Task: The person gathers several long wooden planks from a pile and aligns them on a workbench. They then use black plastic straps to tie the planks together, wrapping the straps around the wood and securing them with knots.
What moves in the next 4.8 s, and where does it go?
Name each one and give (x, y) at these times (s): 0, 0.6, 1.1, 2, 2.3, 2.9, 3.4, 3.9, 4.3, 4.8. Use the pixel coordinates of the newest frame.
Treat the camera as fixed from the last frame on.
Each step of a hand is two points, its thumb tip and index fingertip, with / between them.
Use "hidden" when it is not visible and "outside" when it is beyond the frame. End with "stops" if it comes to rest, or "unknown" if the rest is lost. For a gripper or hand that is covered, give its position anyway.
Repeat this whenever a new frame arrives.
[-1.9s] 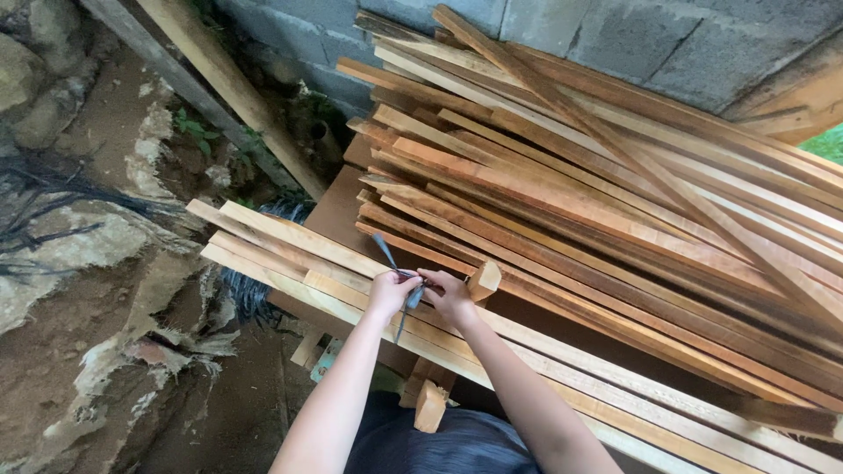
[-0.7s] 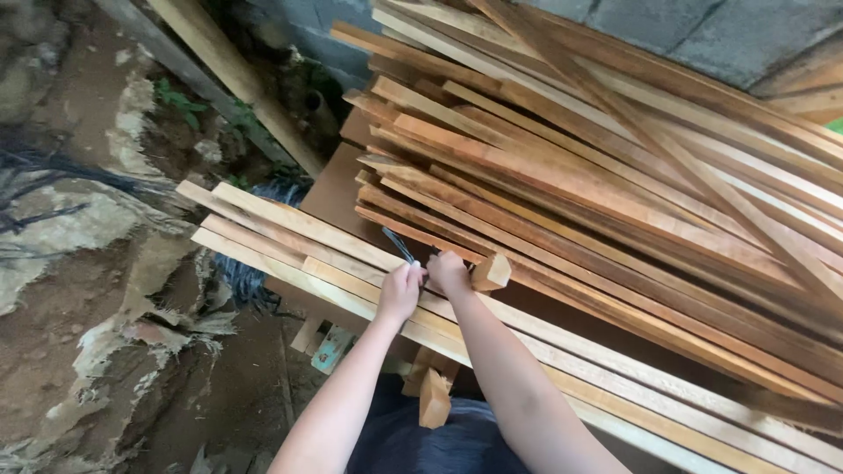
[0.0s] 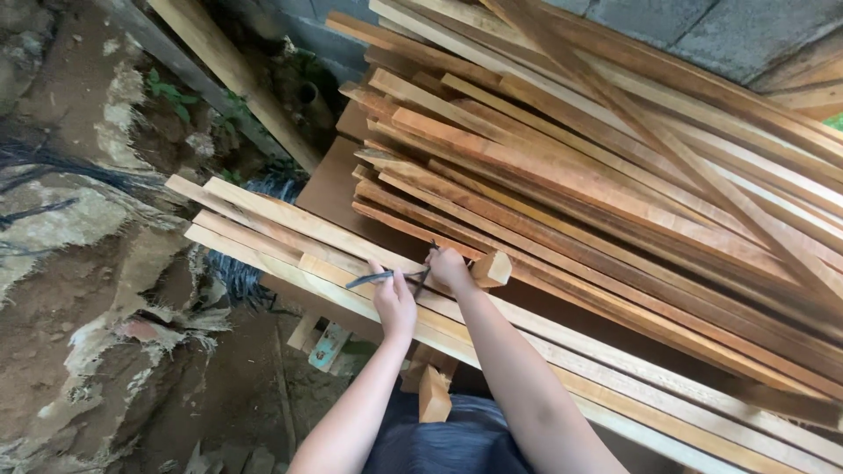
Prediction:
black plastic strap: (419, 276) (420, 263) (412, 279) (416, 279) (411, 284) (414, 265) (433, 280) (425, 255) (429, 277) (431, 290)
left hand: (397, 267)/(404, 273) (425, 266)/(422, 274) (413, 280)/(422, 285) (425, 282)/(425, 296) (417, 288)/(420, 303) (417, 268)/(420, 278) (431, 281)/(431, 283) (426, 260)/(420, 275) (422, 287)/(425, 277) (427, 295)/(426, 294)
right hand: (430, 251)/(427, 266) (427, 248)/(425, 261) (426, 271)/(435, 266) (432, 254)/(439, 262) (424, 260)/(428, 265) (429, 253)/(419, 259) (421, 270)/(423, 275) (433, 252)/(427, 256) (423, 260)/(423, 270) (431, 258)/(425, 261)

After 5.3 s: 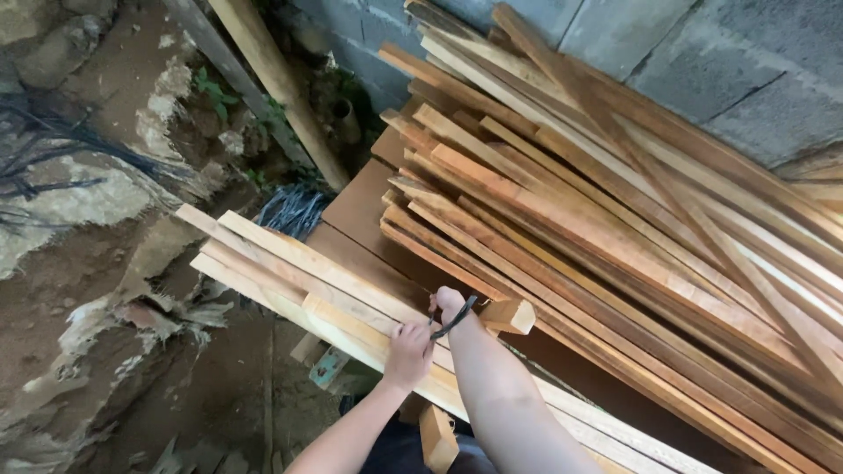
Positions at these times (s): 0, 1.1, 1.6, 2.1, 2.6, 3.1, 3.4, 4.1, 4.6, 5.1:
black plastic strap: (439, 330) (436, 333) (435, 329) (434, 315) (435, 329) (425, 313) (422, 317) (427, 323) stops
left hand: (436, 339)/(434, 341) (434, 342)/(430, 343) (431, 339)/(430, 343) (432, 329)/(433, 336) (434, 336)/(436, 339) (424, 311)/(424, 328) (418, 296)/(413, 306) (416, 326)/(417, 326) (423, 319)/(423, 321) (424, 319)/(424, 317)
right hand: (439, 293)/(431, 296) (427, 316)/(431, 322) (441, 294)/(435, 301) (437, 295)/(432, 293) (439, 297)/(430, 301) (431, 287)/(428, 287) (424, 291)/(423, 304) (428, 314)/(430, 319) (425, 321)/(434, 312) (432, 320)/(427, 317)

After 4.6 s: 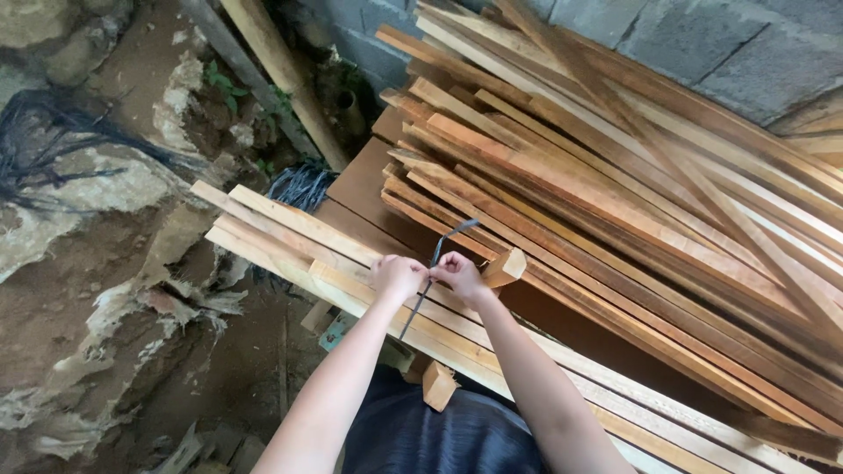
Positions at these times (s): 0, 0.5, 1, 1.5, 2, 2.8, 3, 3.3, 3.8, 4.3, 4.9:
bundle of long pale wooden planks: (527, 377) (527, 377) (527, 377) (527, 377) (527, 377) (527, 377) (527, 377) (527, 377) (527, 377) (527, 364) (525, 354)
black plastic strap: (431, 274) (429, 277) (426, 272) (429, 272) (429, 275) (434, 272) (433, 271) (441, 267) (447, 258) (434, 265) (434, 265)
left hand: (425, 271)/(426, 273) (427, 272)/(427, 270) (429, 267)/(427, 265) (435, 254)/(430, 261) (426, 257)/(427, 260) (442, 242)/(430, 241) (446, 247)/(435, 245) (441, 270)/(431, 268) (445, 272)/(442, 273) (377, 287)/(334, 290) (389, 276)/(376, 291)
right hand: (428, 273)/(436, 264) (434, 272)/(430, 270) (427, 285)/(436, 282) (433, 273)/(441, 279) (433, 300)/(443, 308) (432, 295)/(444, 300) (435, 271)/(436, 268) (438, 256)/(436, 265) (447, 251)/(440, 258) (412, 271)/(421, 270) (400, 277)/(420, 279)

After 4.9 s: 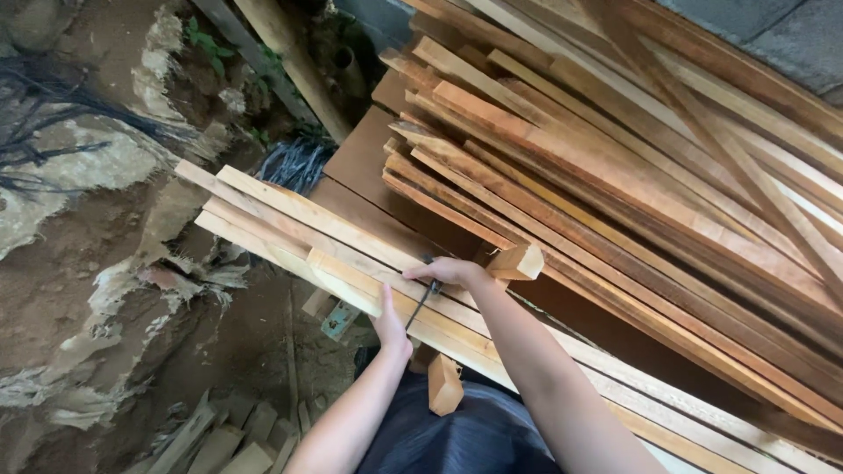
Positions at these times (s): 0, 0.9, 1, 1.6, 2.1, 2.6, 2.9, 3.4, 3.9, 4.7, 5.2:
bundle of long pale wooden planks: (535, 366) (524, 358) (523, 355) (545, 350) stops
left hand: (387, 282)/(375, 294) (345, 273)/(302, 268) (332, 256)/(304, 242) (298, 174)/(304, 176) (296, 175)/(297, 180) (299, 186)/(300, 191) (292, 193)/(295, 195) (298, 194)/(316, 194) (290, 187)/(293, 181) (272, 175)/(272, 171) (275, 178)/(279, 176)
right hand: (399, 280)/(421, 276) (400, 250)/(413, 233) (388, 240)/(400, 226) (343, 186)/(351, 192) (347, 197)/(353, 196) (343, 200)/(349, 205) (337, 205)/(330, 197) (320, 199)/(325, 199) (331, 192)/(330, 196) (303, 196)/(306, 200) (305, 199)/(310, 200)

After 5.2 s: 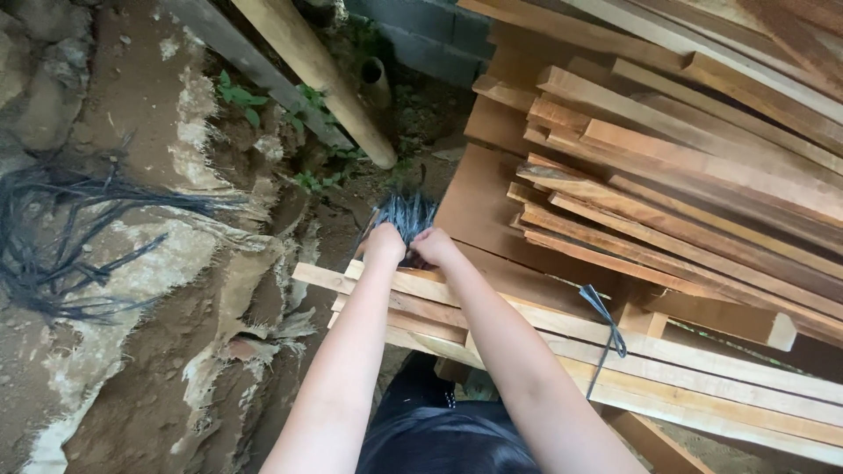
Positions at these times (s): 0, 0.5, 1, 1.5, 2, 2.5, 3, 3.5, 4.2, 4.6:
bundle of long pale wooden planks: (707, 388) (707, 388) (707, 388) (707, 388) (707, 388) (718, 415) (691, 404) (725, 439) (722, 425) (722, 428)
black plastic strap: (411, 244) (474, 252) (511, 227) (632, 311) (720, 408) (743, 463) (806, 472) outside outside outside
left hand: (394, 246)/(391, 239) (387, 242)/(391, 245) (432, 243)/(427, 234) (589, 319)/(585, 310) (607, 375)/(597, 322) (705, 406)/(680, 363) (820, 434)/(792, 391) outside/(784, 413) outside/(789, 418) outside/(822, 430)
right hand: (406, 250)/(409, 249) (470, 234)/(466, 245) (578, 261)/(574, 257) (645, 350)/(639, 336) (740, 395)/(714, 390) (793, 448)/(771, 439) (802, 464)/outside outside/(799, 472) outside outside

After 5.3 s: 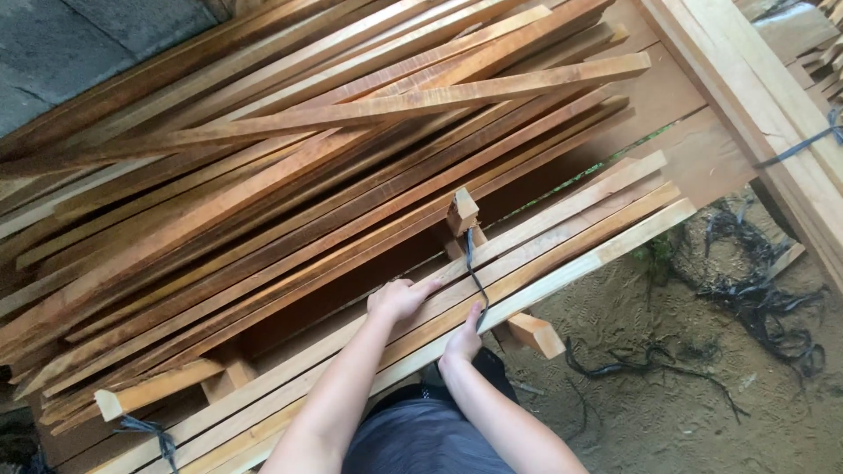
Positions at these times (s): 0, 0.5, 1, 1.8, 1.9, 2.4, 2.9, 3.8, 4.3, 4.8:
bundle of long pale wooden planks: (329, 366) (320, 376) (318, 379) (340, 372) (340, 364) (340, 378) (342, 360) (339, 366) (326, 373) (331, 362)
black plastic strap: (483, 303) (478, 310) (401, 270) (433, 277) (483, 252) (557, 204) (554, 220) (555, 223) (517, 215) (508, 247)
left hand: (441, 283)/(421, 296) (424, 292)/(410, 280) (410, 311)/(399, 291) (418, 315)/(404, 291) (428, 300)/(412, 282) (536, 209)/(510, 219) (554, 199)/(524, 225) (546, 231)/(522, 212) (496, 226)/(483, 232) (463, 335)/(420, 277)
right hand: (476, 291)/(461, 317) (462, 297)/(458, 328) (398, 280)/(409, 285) (436, 284)/(444, 284) (489, 258)/(481, 258) (547, 185)/(561, 194) (548, 191)/(560, 203) (548, 213)/(541, 195) (529, 226)/(520, 225) (470, 255)/(465, 254)

